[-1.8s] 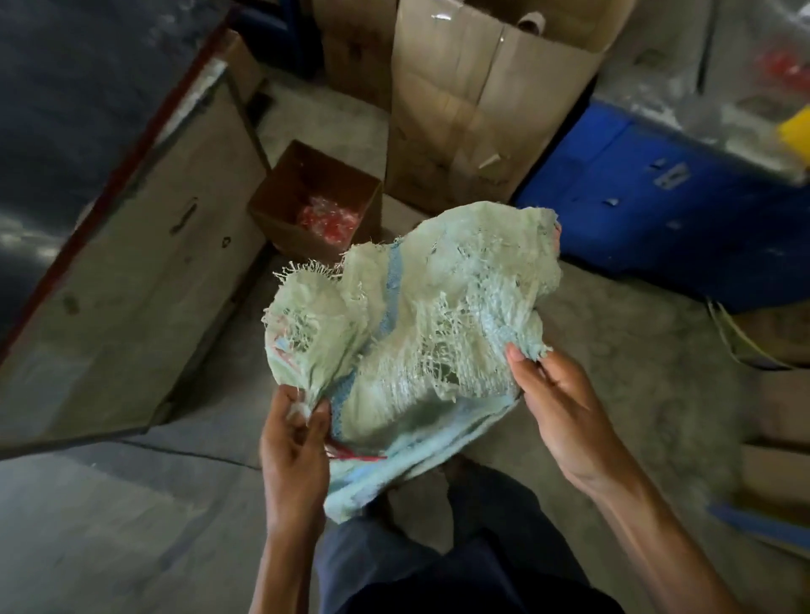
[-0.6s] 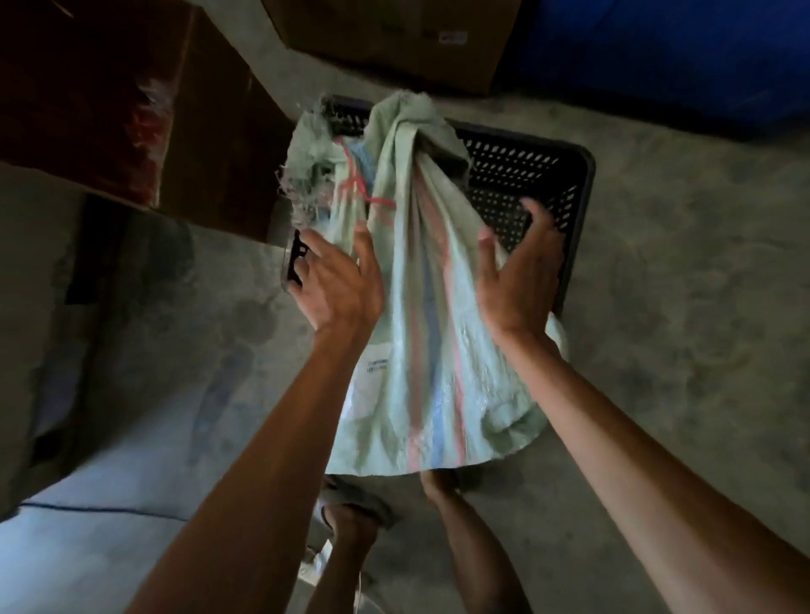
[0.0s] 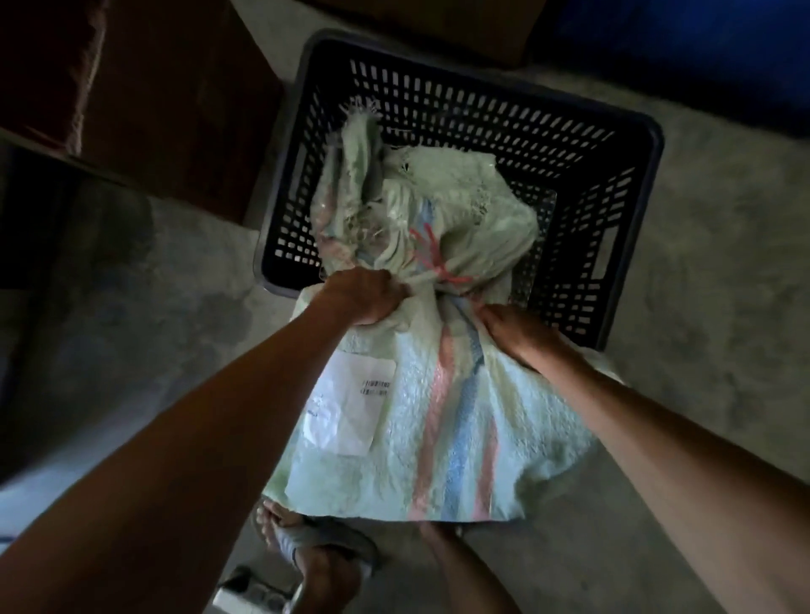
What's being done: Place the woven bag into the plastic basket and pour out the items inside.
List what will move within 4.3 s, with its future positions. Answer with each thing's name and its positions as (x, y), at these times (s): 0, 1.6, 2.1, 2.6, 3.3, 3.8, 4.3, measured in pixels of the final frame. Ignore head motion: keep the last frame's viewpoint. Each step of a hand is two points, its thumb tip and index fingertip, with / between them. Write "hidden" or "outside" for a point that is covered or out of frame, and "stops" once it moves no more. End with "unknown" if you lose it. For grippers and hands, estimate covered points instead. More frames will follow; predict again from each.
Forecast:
pale green striped woven bag: (424, 348) (441, 371) (448, 392) (479, 451) (478, 382) (476, 379) (474, 375)
left hand: (404, 286)/(381, 282) (295, 474)/(280, 484) (299, 513)/(287, 525) (231, 534)/(253, 555) (434, 408)/(434, 432) unknown
right hand: (467, 308)/(479, 313) (412, 519)/(411, 515) (498, 517)/(495, 521) (628, 564)/(636, 605) (474, 585)/(521, 568) unknown

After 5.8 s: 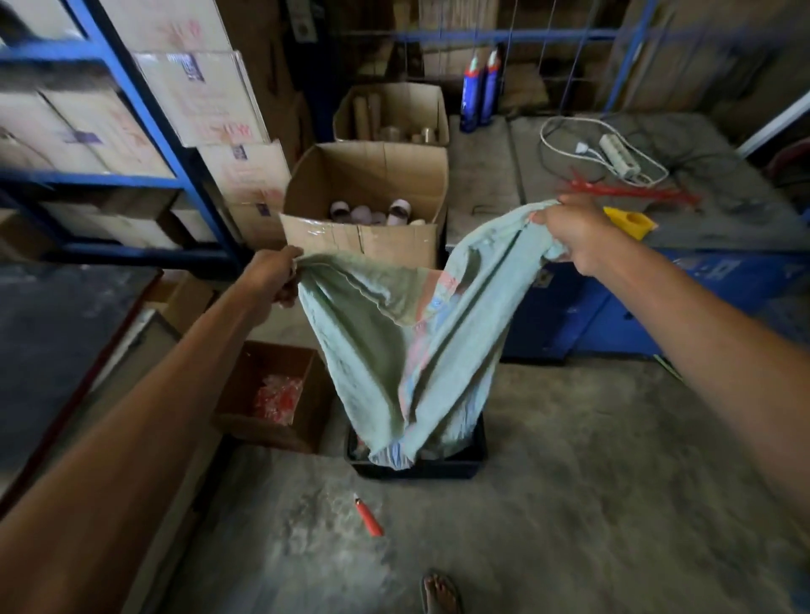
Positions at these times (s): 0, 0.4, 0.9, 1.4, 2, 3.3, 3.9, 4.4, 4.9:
pale green striped woven bag: (418, 342) (420, 322) (389, 268) (361, 244) (359, 248) (355, 189) (427, 213) (392, 213) (396, 192)
left hand: (296, 248)/(298, 267) (280, 181)/(293, 193) (212, 61)/(161, 42) outside outside outside (378, 284)/(345, 173) (386, 148)/(375, 117) (390, 204)/(383, 188)
right hand: (526, 216)/(535, 212) (548, 123)/(554, 115) outside outside (395, 206)/(395, 139) (337, 88)/outside (422, 98)/(459, 102) outside (332, 354)/(412, 289)

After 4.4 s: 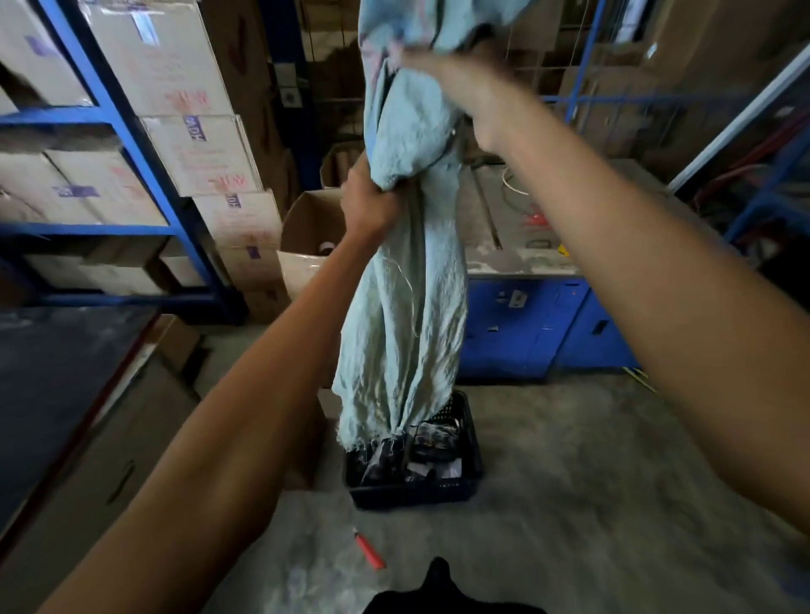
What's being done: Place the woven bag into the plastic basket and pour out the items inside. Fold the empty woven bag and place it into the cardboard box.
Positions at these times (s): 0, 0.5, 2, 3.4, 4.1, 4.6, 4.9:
pale green striped woven bag: (408, 228) (405, 215) (420, 259) (411, 228) (400, 273) (270, 293) (204, 299)
left hand: (402, 181)/(389, 159) (402, 224)/(393, 213) (400, 218)/(373, 189) (330, 191)/(253, 207) (404, 309)/(377, 266) (241, 319)/(239, 304) (185, 304)/(167, 313)
right hand: (386, 54)/(411, 73) (359, 347)/(417, 297) (426, 130)/(414, 97) (447, 226)/(473, 193) (397, 207)/(395, 205) (311, 255)/(305, 238) (214, 281)/(221, 261)

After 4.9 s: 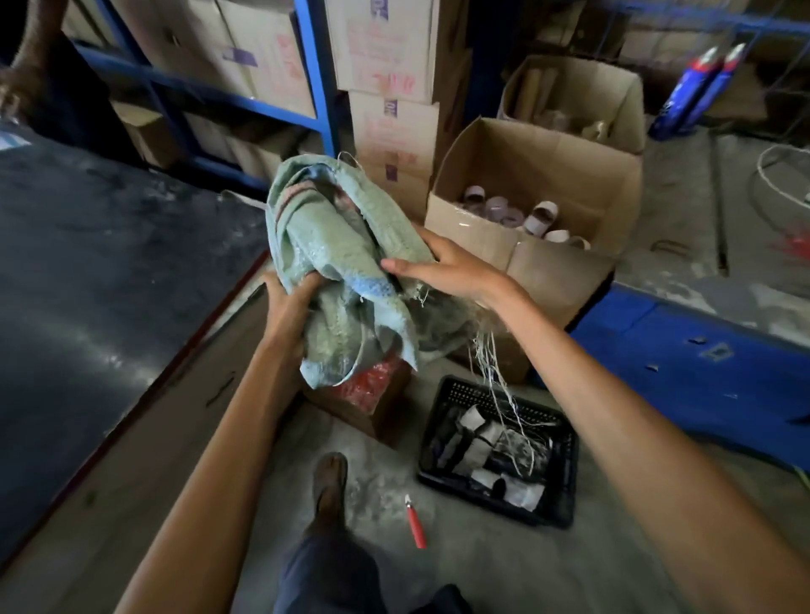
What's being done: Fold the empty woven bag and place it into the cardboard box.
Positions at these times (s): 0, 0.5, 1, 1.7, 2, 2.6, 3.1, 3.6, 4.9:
pale green striped woven bag: (352, 272) (336, 297) (348, 352) (362, 361) stops
red utility knife: (415, 523) (415, 523) (415, 523) (415, 523) (415, 523) (410, 515) (413, 506) (379, 558) (8, 421)
left hand: (328, 270)/(303, 269) (318, 308)/(315, 318) (334, 352)/(328, 354) (348, 392)/(337, 380) (366, 499)/(347, 493) (369, 601)/(346, 588) (372, 599)/(348, 582) outside outside
right hand: (378, 264)/(387, 224) (325, 313)/(339, 281) (343, 363)/(349, 346) (363, 391)/(368, 373) (402, 501)/(403, 477) (407, 544)/(418, 521) (415, 524)/(416, 513) (379, 578)/(385, 567) outside

